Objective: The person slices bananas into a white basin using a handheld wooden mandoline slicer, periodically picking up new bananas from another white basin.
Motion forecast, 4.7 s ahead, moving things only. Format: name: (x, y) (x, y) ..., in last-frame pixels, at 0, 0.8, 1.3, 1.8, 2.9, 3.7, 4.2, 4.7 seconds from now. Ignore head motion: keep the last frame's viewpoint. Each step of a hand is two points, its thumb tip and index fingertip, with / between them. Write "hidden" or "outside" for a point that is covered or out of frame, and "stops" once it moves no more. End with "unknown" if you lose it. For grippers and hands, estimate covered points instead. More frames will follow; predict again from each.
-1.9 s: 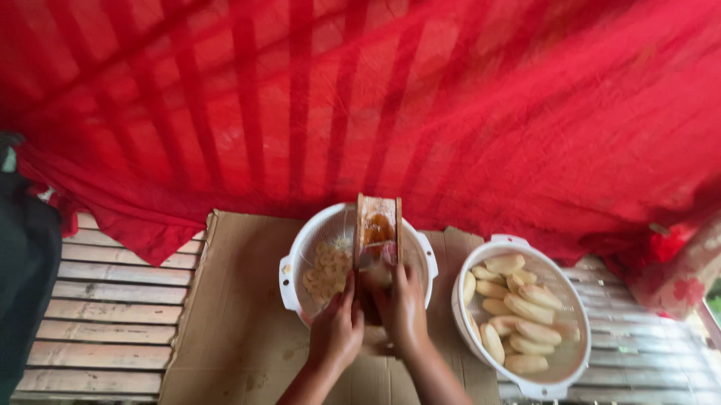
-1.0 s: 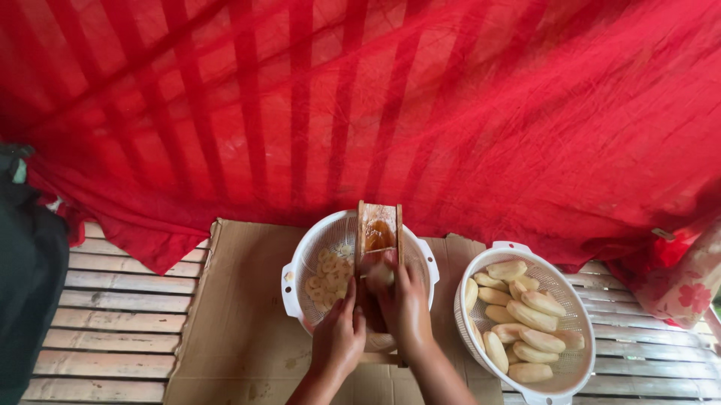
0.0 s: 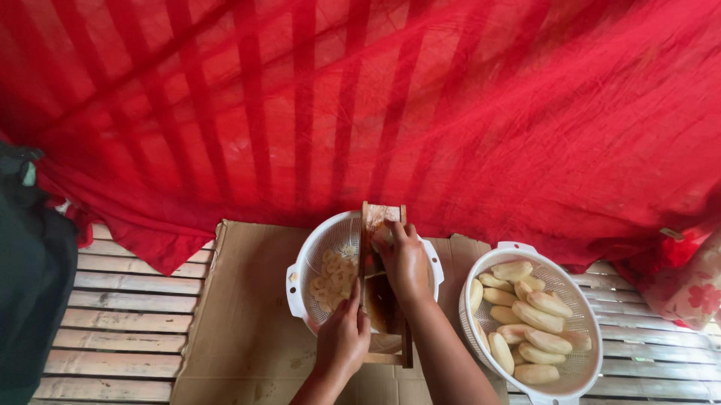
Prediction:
peeled banana piece: (382, 237) (381, 238) (386, 292) (386, 296) (385, 283) (385, 264) (384, 295) (380, 306)
right hand: (378, 238)/(388, 221) (379, 248)/(387, 224) (379, 297)/(393, 276) (382, 305)/(393, 282) (381, 294)/(390, 270) (385, 280)/(392, 256) (380, 302)/(388, 283) (381, 317)/(384, 289)

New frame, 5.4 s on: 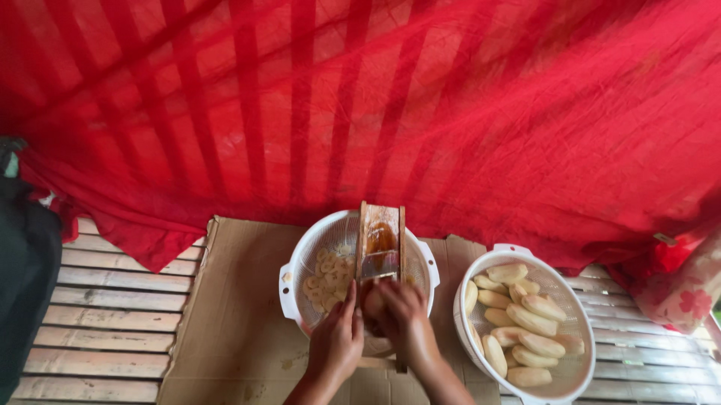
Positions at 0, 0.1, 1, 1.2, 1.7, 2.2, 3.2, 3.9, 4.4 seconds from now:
peeled banana piece: (375, 301) (386, 248) (377, 290) (376, 274) (373, 304) (377, 300) (385, 291) (392, 263) (381, 293)
left hand: (358, 313)/(349, 278) (359, 314)/(349, 282) (358, 314)/(349, 281) (358, 311)/(349, 279) (360, 315)/(351, 282) (359, 314)/(350, 281) (361, 315)/(351, 283) (365, 316)/(366, 269) (365, 315)/(363, 268)
right hand: (381, 303)/(381, 277) (387, 255)/(390, 232) (380, 299)/(383, 275) (379, 279)/(386, 263) (374, 312)/(377, 290) (382, 308)/(384, 284) (389, 296)/(389, 275) (391, 267)/(398, 246) (380, 302)/(385, 277)

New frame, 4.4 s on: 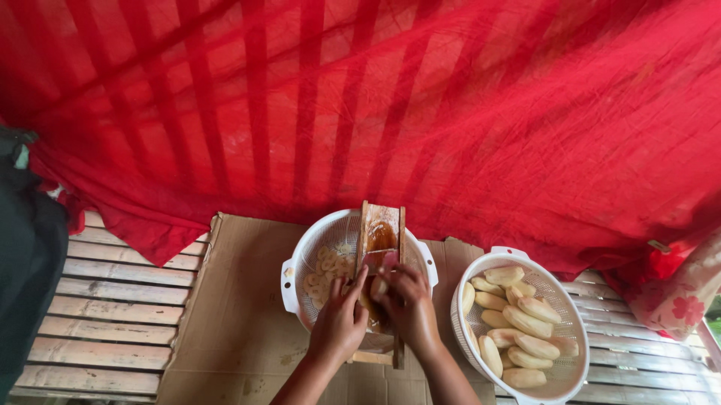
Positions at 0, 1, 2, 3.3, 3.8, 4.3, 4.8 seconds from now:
peeled banana piece: (379, 288) (384, 241) (384, 307) (379, 248) (381, 288) (382, 261) (381, 249)
left hand: (362, 309)/(361, 264) (358, 299)/(351, 273) (386, 320)/(378, 295) (359, 311)/(352, 277) stops
right hand: (377, 297)/(383, 273) (381, 246)/(386, 230) (401, 290)/(407, 272) (376, 261)/(381, 236) (381, 292)/(384, 266) (380, 268)/(385, 245) (377, 255)/(386, 234)

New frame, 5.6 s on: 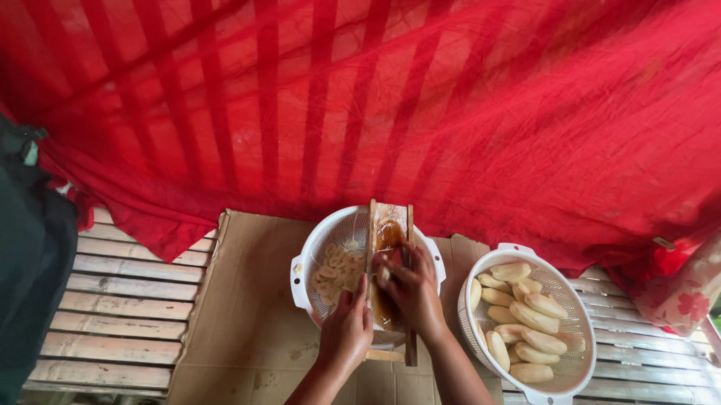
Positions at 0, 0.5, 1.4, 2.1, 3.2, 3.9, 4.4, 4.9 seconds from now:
wooden mandoline slicer: (389, 277) (387, 276) (389, 276) (390, 276) (378, 308) (380, 270) stops
peeled banana piece: (383, 275) (386, 248) (385, 287) (398, 252) (388, 270) (389, 263) (377, 259) (370, 281)
left hand: (368, 309)/(361, 275) (366, 308)/(358, 275) (374, 310)/(359, 273) (375, 310)/(364, 275) (369, 307)/(353, 282) (362, 294)/(347, 266) stops
right hand: (383, 280)/(386, 259) (383, 257)/(388, 236) (384, 297)/(385, 274) (399, 257)/(402, 237) (387, 283)/(386, 262) (387, 269)/(386, 252) (370, 271)/(375, 250) (370, 292)/(370, 270)

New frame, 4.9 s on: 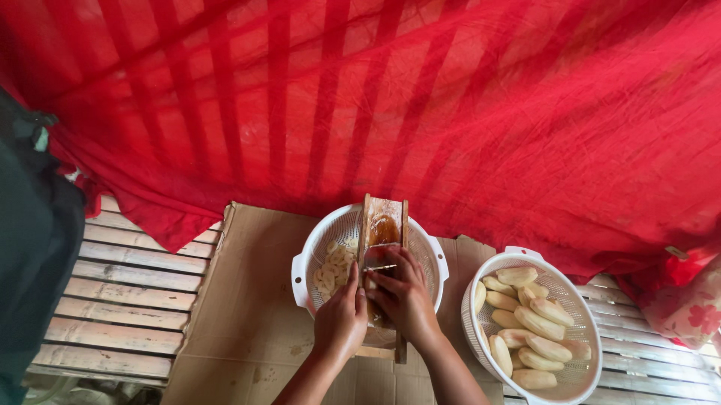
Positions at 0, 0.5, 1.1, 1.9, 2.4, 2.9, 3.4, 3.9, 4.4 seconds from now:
peeled banana piece: (372, 282) (379, 261) (381, 249) (370, 274) (380, 250) (375, 277) (377, 270) (381, 251) (379, 273)
right hand: (371, 293)/(372, 271) (379, 268)/(379, 249) (380, 259)/(382, 241) (372, 273)/(374, 259) (379, 254)/(380, 239) (372, 288)/(372, 272) (377, 279)/(377, 262) (382, 253)/(384, 242) (380, 277)/(382, 266)

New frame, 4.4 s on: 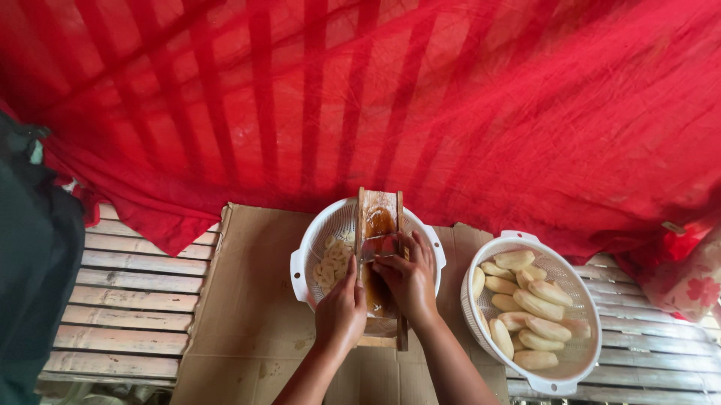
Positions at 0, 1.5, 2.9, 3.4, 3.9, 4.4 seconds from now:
wooden mandoline slicer: (380, 263) (381, 265) (381, 269) (385, 275) (354, 240) (363, 253)
peeled banana piece: (376, 264) (376, 253) (377, 248) hidden hidden hidden
white colander of banana slices: (366, 264) (366, 264) (366, 264) (366, 264) (376, 275) (381, 280)
left hand: (359, 283)/(350, 254) (361, 285)/(352, 256) (360, 287)/(351, 259) (361, 298)/(352, 274) (329, 251)/(336, 235) (337, 265)/(336, 244)
right hand: (378, 268)/(380, 258) (375, 259)/(376, 248) (375, 250)/(378, 243) (420, 195)/(419, 192) (429, 273)/(438, 240) (434, 286)/(454, 252)

